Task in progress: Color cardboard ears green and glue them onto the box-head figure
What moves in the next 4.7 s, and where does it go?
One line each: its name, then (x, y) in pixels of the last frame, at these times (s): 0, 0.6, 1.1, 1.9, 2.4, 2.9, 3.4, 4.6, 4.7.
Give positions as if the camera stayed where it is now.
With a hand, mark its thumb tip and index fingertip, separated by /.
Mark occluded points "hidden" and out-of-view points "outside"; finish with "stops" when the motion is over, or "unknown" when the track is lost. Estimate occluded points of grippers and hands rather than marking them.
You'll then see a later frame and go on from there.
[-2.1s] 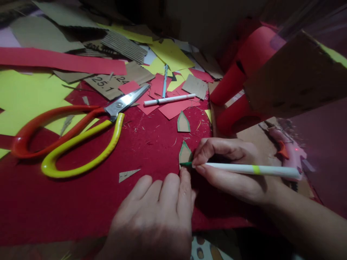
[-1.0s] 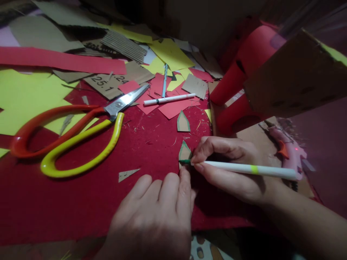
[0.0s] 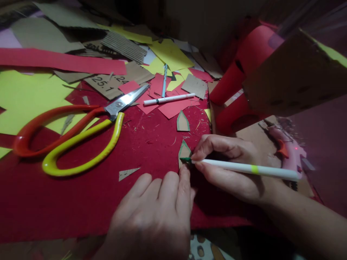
white marker with green tip: (241, 168) (238, 164) (242, 161) (242, 168) (248, 164) (247, 171) (243, 166) stops

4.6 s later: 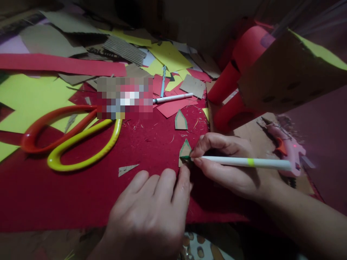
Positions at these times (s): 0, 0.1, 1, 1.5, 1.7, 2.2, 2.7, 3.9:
white marker with green tip: (237, 161) (235, 161) (236, 162) (236, 165) (238, 163) (237, 166) (236, 168) (243, 155)
right hand: (198, 163)/(198, 164) (197, 160)/(198, 162) (197, 159)/(198, 159) (199, 159)/(194, 158) (200, 157)/(196, 159) (201, 160)/(195, 165) (201, 160)/(195, 165) (198, 158)/(200, 159)

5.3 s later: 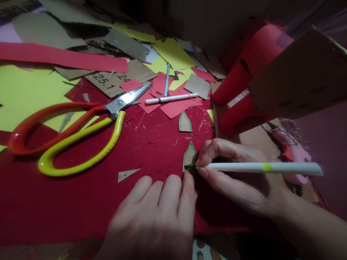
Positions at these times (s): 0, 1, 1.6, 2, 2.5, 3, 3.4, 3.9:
white marker with green tip: (252, 168) (249, 167) (258, 163) (254, 163) (247, 169) (247, 170) (246, 170) (245, 165)
left hand: (179, 192)/(186, 173) (179, 194)/(186, 174) (187, 190)/(192, 170) (189, 190)/(189, 167) (184, 192)/(187, 172) stops
right hand: (202, 168)/(204, 171) (199, 172)/(202, 175) (202, 158)/(204, 159) (203, 162)/(205, 163) (199, 170)/(201, 173) stops

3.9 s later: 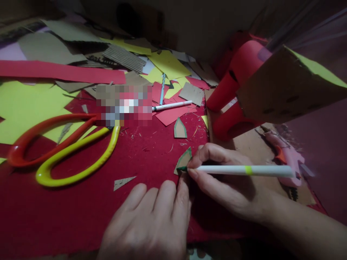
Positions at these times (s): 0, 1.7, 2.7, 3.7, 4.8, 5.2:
white marker with green tip: (236, 170) (238, 176) (231, 179) (233, 173) (234, 177) (234, 177)

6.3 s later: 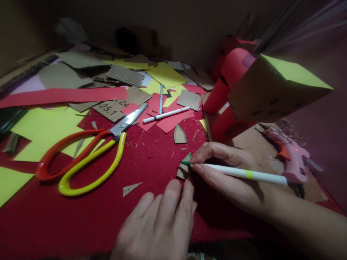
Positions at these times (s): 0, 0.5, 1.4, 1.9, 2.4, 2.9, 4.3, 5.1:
white marker with green tip: (235, 172) (238, 171) (231, 172) (230, 169) (227, 170) (230, 169) (233, 168) (242, 165)
left hand: (185, 202)/(189, 182) (190, 207)/(193, 191) (190, 212)/(193, 195) (195, 211)/(193, 193) (194, 214)/(192, 198) (195, 210)/(192, 195) (193, 205)/(191, 192) (195, 204)/(193, 188)
right hand: (196, 165)/(195, 168) (199, 165)/(200, 168) (194, 173)/(195, 176) (193, 174)/(195, 177) (192, 176)/(192, 178) (194, 173)/(195, 177) (198, 166)/(198, 171) (200, 163)/(200, 167)

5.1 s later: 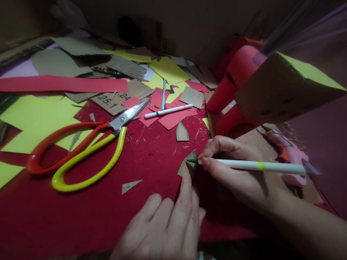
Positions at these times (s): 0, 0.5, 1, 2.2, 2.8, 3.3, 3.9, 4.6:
white marker with green tip: (248, 165) (248, 173) (241, 183) (243, 179) (242, 182) (243, 178) (240, 178) (245, 169)
left hand: (197, 203)/(195, 187) (195, 203)/(194, 186) (196, 208)/(192, 190) (193, 207)/(193, 187) (192, 209)/(193, 190) (191, 208)/(193, 189) (192, 211)/(193, 197) (193, 210)/(194, 192)
right hand: (203, 162)/(204, 166) (204, 168)/(202, 168) (201, 173)/(197, 175) (203, 172)/(198, 174) (201, 172)/(198, 174) (201, 174)/(198, 177) (198, 178)/(198, 181) (200, 174)/(201, 175)

